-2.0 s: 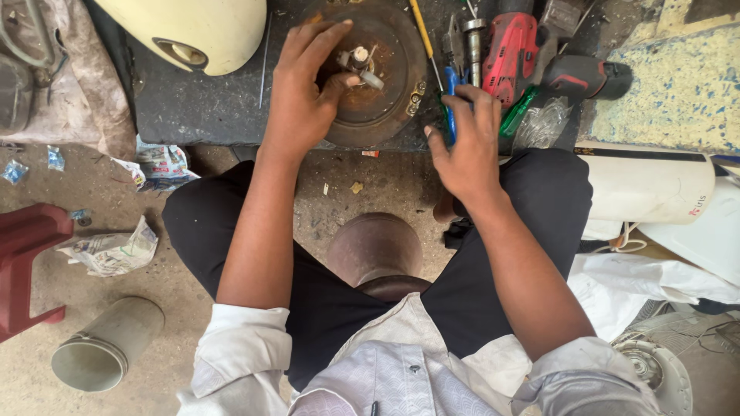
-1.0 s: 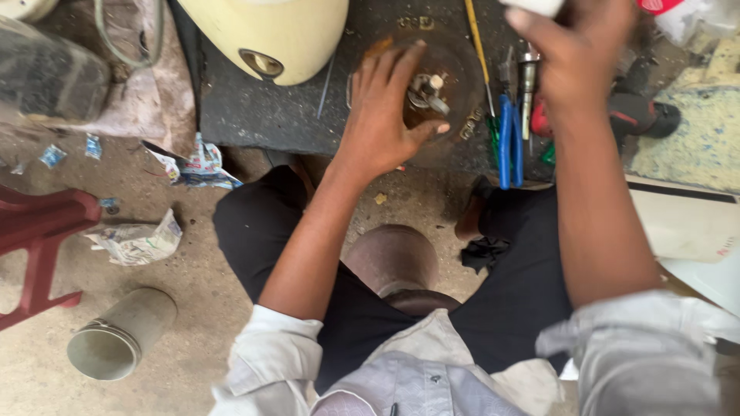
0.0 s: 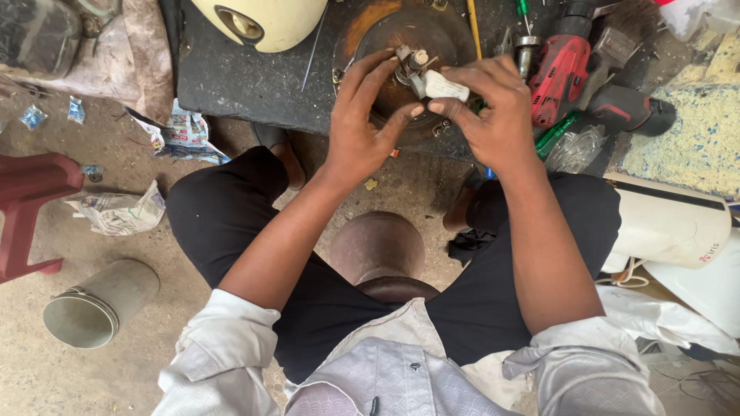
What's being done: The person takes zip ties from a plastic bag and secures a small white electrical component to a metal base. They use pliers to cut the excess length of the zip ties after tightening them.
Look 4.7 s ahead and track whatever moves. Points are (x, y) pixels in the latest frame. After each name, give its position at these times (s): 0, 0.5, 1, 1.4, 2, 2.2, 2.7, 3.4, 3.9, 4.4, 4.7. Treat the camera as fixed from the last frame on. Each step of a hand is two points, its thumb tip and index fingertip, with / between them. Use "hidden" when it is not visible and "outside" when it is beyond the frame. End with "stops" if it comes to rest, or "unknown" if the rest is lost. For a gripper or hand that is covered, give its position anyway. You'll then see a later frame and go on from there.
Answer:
small white cylindrical capacitor with wires: (445, 87) (416, 91) (411, 88) (426, 88) (413, 90) (413, 95) (432, 90) (406, 133) stops
round rusty brown metal fan motor base: (405, 72) (401, 70) (398, 67) (399, 67) (399, 68) (389, 78) (389, 78) (389, 78) (389, 78) (389, 78) (398, 104)
left hand: (418, 110)/(394, 61) (417, 103)/(397, 54) (410, 99)/(382, 58) (408, 99)/(392, 55) (410, 103)/(394, 70) (401, 105)/(393, 72) (401, 105)/(397, 69) (364, 77)/(332, 32) (323, 152)/(297, 137) (384, 161)/(385, 152) (398, 162)/(396, 154)
right hand: (428, 107)/(445, 75) (414, 96)/(434, 70) (421, 104)/(445, 41) (421, 107)/(446, 50) (419, 106)/(429, 85) (417, 107)/(422, 84) (431, 109)/(449, 47) (475, 101)/(521, 29) (403, 261)/(416, 212) (394, 264)/(397, 233) (393, 258)/(397, 228)

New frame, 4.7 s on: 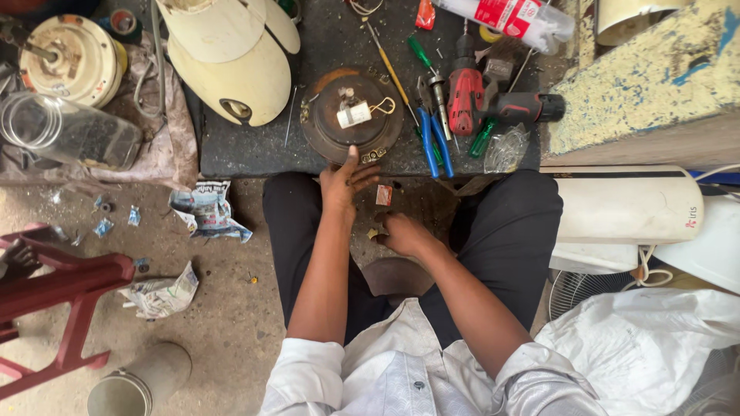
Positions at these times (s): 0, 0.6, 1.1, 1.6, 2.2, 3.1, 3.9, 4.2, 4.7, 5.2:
round rusty brown metal fan motor base: (351, 117) (342, 103) (342, 106) (342, 99) (341, 101) (342, 99) stops
left hand: (355, 149)/(358, 151) (327, 145)/(299, 135) (334, 146)/(303, 130) (323, 150)/(299, 130) (311, 135)/(297, 127) (297, 130)/(294, 114) (345, 148)/(335, 147) (346, 150)/(343, 137) (347, 148)/(347, 142) (363, 150)/(365, 139)

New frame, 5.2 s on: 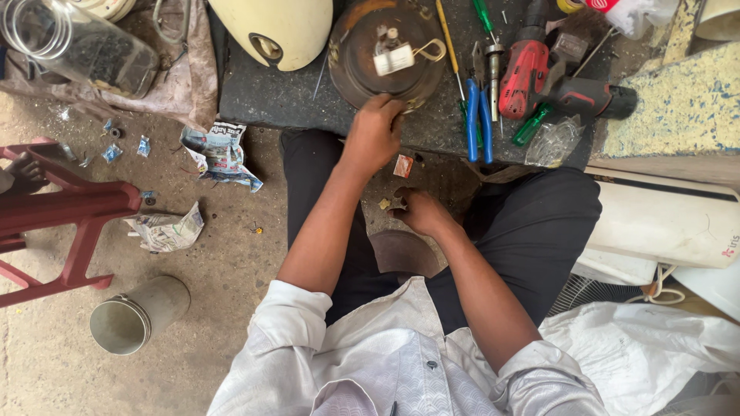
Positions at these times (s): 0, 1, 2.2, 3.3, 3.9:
left hand: (399, 120)/(403, 107) (362, 102)/(366, 94) (358, 83)/(343, 71) (343, 85)/(337, 87) (335, 77)/(328, 69)

